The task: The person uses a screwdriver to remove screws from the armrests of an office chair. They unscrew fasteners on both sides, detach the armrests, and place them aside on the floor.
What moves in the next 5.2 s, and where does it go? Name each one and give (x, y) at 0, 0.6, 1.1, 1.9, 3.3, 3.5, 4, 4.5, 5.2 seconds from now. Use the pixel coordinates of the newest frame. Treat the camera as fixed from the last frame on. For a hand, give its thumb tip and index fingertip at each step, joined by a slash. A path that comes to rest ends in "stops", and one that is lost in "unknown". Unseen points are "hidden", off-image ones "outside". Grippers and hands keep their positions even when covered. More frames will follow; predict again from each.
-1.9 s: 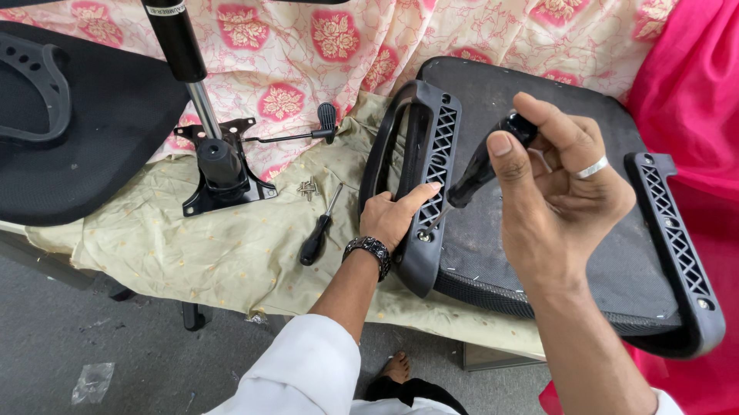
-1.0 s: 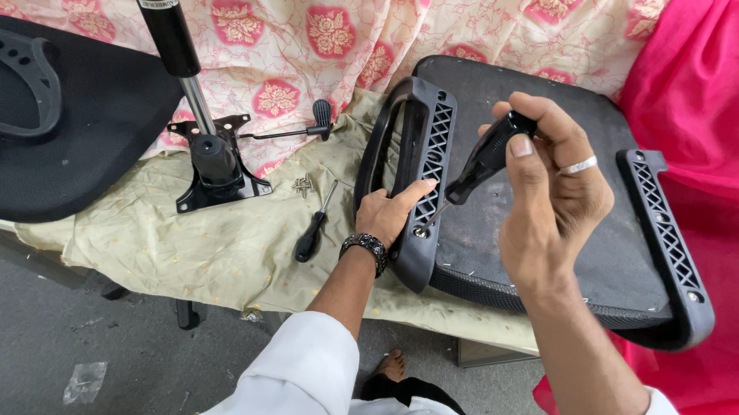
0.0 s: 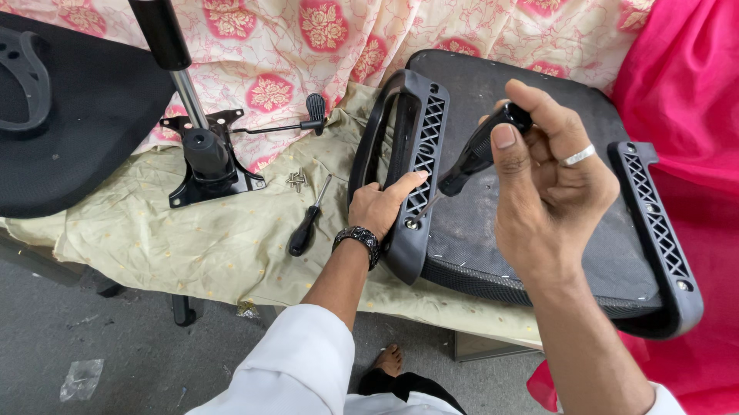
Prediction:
large black-handled screwdriver: (468, 164) (472, 167) (470, 165) (464, 164) (267, 218) (267, 218) (267, 218) (268, 202) (310, 143)
left hand: (423, 176)/(397, 199) (423, 176)/(399, 199) (424, 178)/(399, 203) (424, 178)/(397, 201) (422, 178)/(394, 204) (420, 176)/(392, 204) (411, 171)/(388, 190) (300, 227)/(273, 213) (324, 149)/(316, 152)
right hand: (496, 131)/(515, 95) (523, 125)/(530, 88) (511, 130)/(525, 93) (499, 130)/(521, 99) (394, 174)/(407, 158) (394, 174)/(404, 159) (395, 171)/(405, 155) (400, 183)/(407, 164) (410, 172)/(420, 155)

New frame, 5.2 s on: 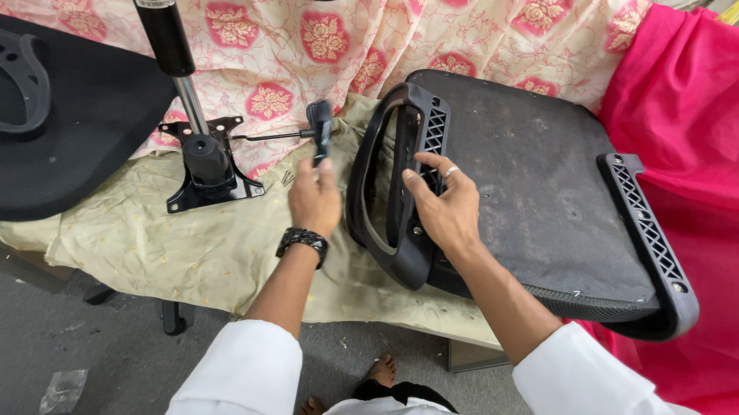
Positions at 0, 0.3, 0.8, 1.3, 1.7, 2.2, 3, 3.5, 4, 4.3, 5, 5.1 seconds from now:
large black-handled screwdriver: (321, 150) (443, 150) (508, 177) (503, 180) (463, 178) (471, 164) (502, 149) (514, 159) (526, 161) (541, 162) (567, 165) (549, 162)
left hand: (327, 157)/(319, 159) (423, 179)/(419, 150) (433, 249)/(376, 189) (434, 249)/(386, 192) (433, 243)/(402, 180) (415, 187)/(413, 208) (436, 185)/(428, 198) (434, 187)/(420, 207) (435, 187)/(420, 205) (437, 187)/(419, 205) (438, 187)/(424, 205) (437, 187)/(426, 202)
right hand: (413, 181)/(422, 165) (439, 150)/(505, 113) (485, 161)/(581, 117) (469, 161)/(551, 113) (458, 127)/(489, 86) (473, 121)/(507, 88) (506, 105)/(540, 68) (538, 122)/(551, 92) (528, 121)/(550, 91) (534, 114)/(556, 80) (521, 125)/(539, 95) (532, 133)/(541, 97)

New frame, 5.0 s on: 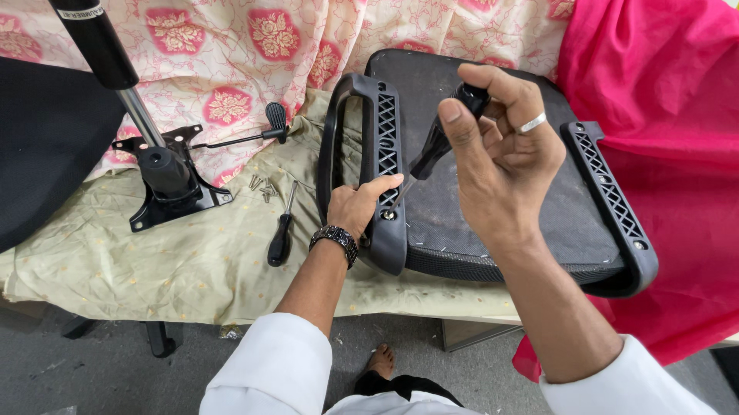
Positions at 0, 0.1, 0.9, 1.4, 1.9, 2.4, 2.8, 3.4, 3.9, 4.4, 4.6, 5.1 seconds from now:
large black-handled screwdriver: (433, 150) (434, 147) (434, 148) (462, 146) (431, 184) (402, 197) (401, 197) (396, 199) (391, 199) (457, 202) (465, 208) (477, 229)
left hand: (397, 178)/(388, 197) (396, 178)/(389, 194) (397, 177)/(384, 195) (395, 177)/(384, 197) (392, 180)/(382, 201) (392, 182)/(378, 207) (392, 184)/(379, 209) (389, 186)/(378, 214) (390, 185)/(379, 211) (396, 188)/(383, 214) (397, 193)/(386, 218) (400, 193)/(388, 216)
right hand: (452, 108)/(466, 75) (467, 114)/(472, 77) (465, 109)/(479, 63) (501, 89)/(533, 41) (400, 205)/(418, 200) (384, 223)/(395, 213) (382, 227)/(392, 213) (383, 233)/(391, 222) (377, 223)/(386, 202) (404, 178)/(420, 190) (412, 191)/(419, 195) (422, 213)/(416, 207)

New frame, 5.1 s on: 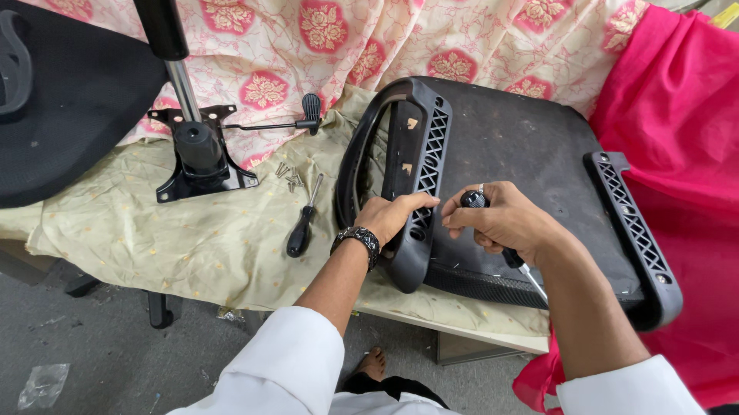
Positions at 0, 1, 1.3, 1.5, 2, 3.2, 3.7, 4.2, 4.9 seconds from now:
large black-handled screwdriver: (506, 248) (434, 330) (426, 324) (438, 339) (438, 345) (450, 359) (465, 325) (487, 298) (492, 284)
black plastic loop armrest: (413, 175) (413, 175) (408, 176) (410, 177) (409, 181) (443, 148) (509, 157) (547, 140) (453, 50)
black chair seat: (514, 190) (514, 190) (514, 190) (514, 190) (514, 190) (496, 206) (493, 213) stops
left hand: (431, 201)/(412, 221) (431, 196)/(421, 209) (429, 195)/(418, 201) (436, 201)/(411, 192) (422, 191)/(403, 190) (437, 177)/(397, 169) (466, 189)/(421, 160) (455, 198)/(418, 170) (441, 94)/(389, 97)
right hand: (452, 223)/(446, 216) (400, 320)/(414, 311) (396, 313)/(414, 310) (394, 313)/(411, 305) (392, 314)/(413, 313) (399, 347)/(401, 319) (413, 299)/(424, 297) (435, 266)/(448, 268) (442, 245)/(462, 251)

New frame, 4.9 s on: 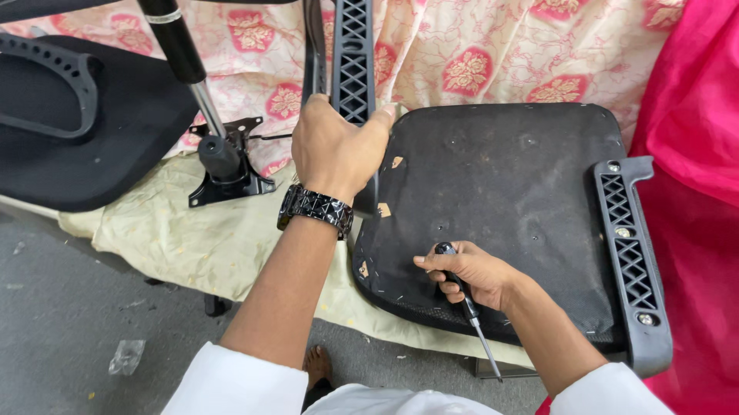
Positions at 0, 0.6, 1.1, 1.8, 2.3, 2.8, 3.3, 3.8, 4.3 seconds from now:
large black-handled screwdriver: (468, 303) (440, 280) (435, 277) (440, 279) (446, 273) (479, 264) (487, 285) (460, 285) (445, 281)
black plastic loop armrest: (344, 81) (278, 77) (274, 82) (266, 69) (279, 56) stops
small silver screw: hidden hidden hidden hidden hidden hidden (447, 236) (364, 221) (306, 210)
left hand: (387, 110)/(341, 114) (348, 45)/(319, 59) (344, 24)/(320, 19) (354, 40)/(347, 40) (364, 92)/(336, 64) (450, 210)/(451, 205) (438, 233)/(437, 228) (359, 200)/(358, 193) (304, 213)/(301, 212)
right hand: (418, 258)/(440, 265) (405, 230)/(427, 243) (407, 228)/(426, 244) (414, 230)/(431, 243) (418, 223)/(429, 235) (453, 211)/(451, 219) (452, 239)/(444, 239) (431, 233)/(431, 237) (409, 232)/(408, 239)

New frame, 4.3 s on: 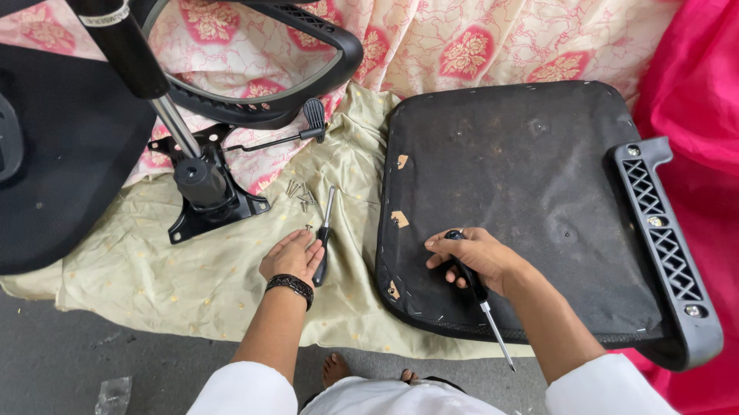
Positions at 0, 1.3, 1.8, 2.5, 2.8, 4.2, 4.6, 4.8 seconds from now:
large black-handled screwdriver: (477, 290) (467, 250) (554, 237) (616, 225) (655, 246) outside outside outside
left hand: (307, 233)/(302, 231) (470, 234)/(460, 219) (575, 223)/(559, 210) (609, 189)/(616, 203) (670, 230)/(670, 234) outside outside outside
right hand: (431, 244)/(428, 249) (489, 211)/(482, 193) (626, 195)/(629, 176) (648, 236)/(627, 246) (665, 224)/(629, 242) (656, 237)/(621, 239) (648, 236)/(614, 242) (643, 241)/(617, 237)

